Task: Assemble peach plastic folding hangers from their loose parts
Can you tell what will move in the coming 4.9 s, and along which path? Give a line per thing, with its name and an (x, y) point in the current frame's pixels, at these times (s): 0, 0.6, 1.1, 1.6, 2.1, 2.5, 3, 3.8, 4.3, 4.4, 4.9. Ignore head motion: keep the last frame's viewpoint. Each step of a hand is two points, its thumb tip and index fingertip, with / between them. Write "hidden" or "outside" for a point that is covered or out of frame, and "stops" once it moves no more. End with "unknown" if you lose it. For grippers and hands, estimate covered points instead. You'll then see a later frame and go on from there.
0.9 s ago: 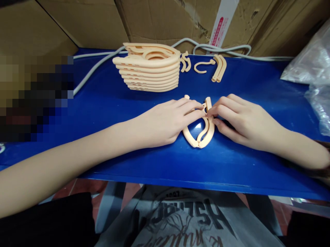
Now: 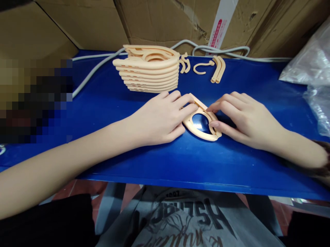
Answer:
left hand: (184, 119)/(194, 109) (186, 122)/(195, 109) (189, 125)/(201, 110) (193, 128)/(199, 111) (193, 128)/(199, 111) (193, 127)/(199, 111) (193, 128)/(198, 111) (192, 129)/(201, 111) (193, 128)/(199, 110) (194, 130)/(200, 111) (196, 133)/(196, 111)
right hand: (209, 125)/(207, 114) (206, 139)/(204, 113) (206, 136)/(201, 112) (206, 137)/(200, 114) (206, 137)/(201, 117) (206, 138)/(201, 117) (206, 137)/(202, 118) (207, 136)/(200, 119) (206, 136)/(201, 118) (207, 136)/(200, 119) (206, 136)/(198, 114)

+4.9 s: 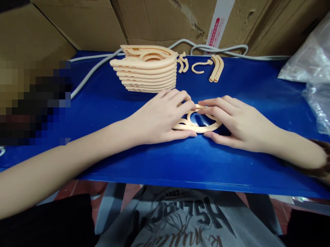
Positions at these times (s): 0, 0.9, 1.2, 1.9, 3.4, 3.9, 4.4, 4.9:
peach plastic folding hanger: (197, 119) (203, 108) (205, 110) (204, 112) (202, 117) stops
left hand: (194, 132)/(194, 110) (190, 122)/(207, 94) (194, 125)/(210, 95) (194, 128)/(209, 96) (191, 128)/(205, 102) (194, 131)/(208, 102) stops
right hand: (205, 135)/(196, 113) (217, 115)/(214, 92) (218, 108)/(220, 114) (215, 108)/(225, 124) (211, 114)/(214, 122) stops

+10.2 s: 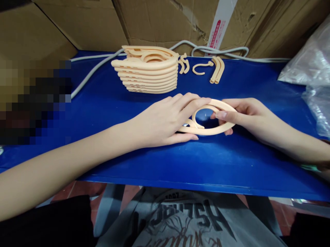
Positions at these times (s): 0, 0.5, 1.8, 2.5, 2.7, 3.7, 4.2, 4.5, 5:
right hand: (210, 114)/(212, 120) (210, 114)/(214, 122) (209, 115)/(219, 125) (208, 115)/(216, 124) stops

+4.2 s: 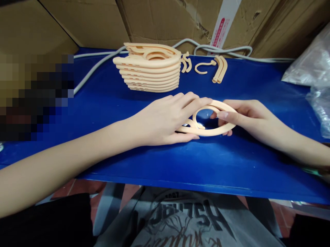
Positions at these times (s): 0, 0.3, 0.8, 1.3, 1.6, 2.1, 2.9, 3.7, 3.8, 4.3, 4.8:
left hand: (194, 132)/(211, 103) (193, 132)/(211, 103) (193, 133)/(209, 106) (192, 133)/(210, 106) (193, 133)/(211, 106) (194, 132)/(211, 106) (195, 137)/(211, 106) (193, 135)/(209, 107) (194, 136)/(210, 106) (199, 138)/(213, 106) (201, 121)/(213, 105)
right hand: (212, 114)/(216, 123) (213, 114)/(215, 124) (212, 114)/(216, 124) (212, 114)/(217, 125) (212, 115)/(217, 125) (212, 115)/(217, 125) (211, 114)/(218, 125) (213, 115)/(220, 127) (214, 114)/(221, 127) (214, 116)/(209, 114) (217, 110)/(212, 113)

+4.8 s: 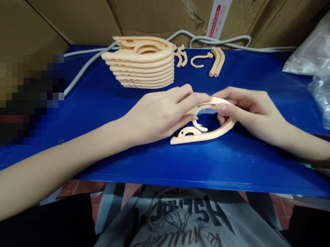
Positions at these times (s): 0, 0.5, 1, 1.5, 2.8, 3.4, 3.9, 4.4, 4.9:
peach plastic folding hanger: (205, 119) (207, 116) (221, 104) (217, 101) (216, 117) (218, 120) (215, 117) (214, 125) (208, 121)
left hand: (197, 116)/(209, 99) (197, 115)/(209, 97) (197, 102)/(195, 95) (189, 79)/(179, 101) (207, 102)/(192, 118) (202, 98)/(194, 114) (182, 81)/(180, 88) (196, 104)/(184, 87) (203, 115)/(191, 108)
right hand: (213, 104)/(208, 107) (216, 99)/(210, 102) (237, 78)/(232, 81) (236, 75)/(234, 80) (218, 100)/(207, 102) (209, 110)/(210, 101) (205, 141)/(206, 111) (205, 144)/(202, 104) (206, 120)/(204, 104)

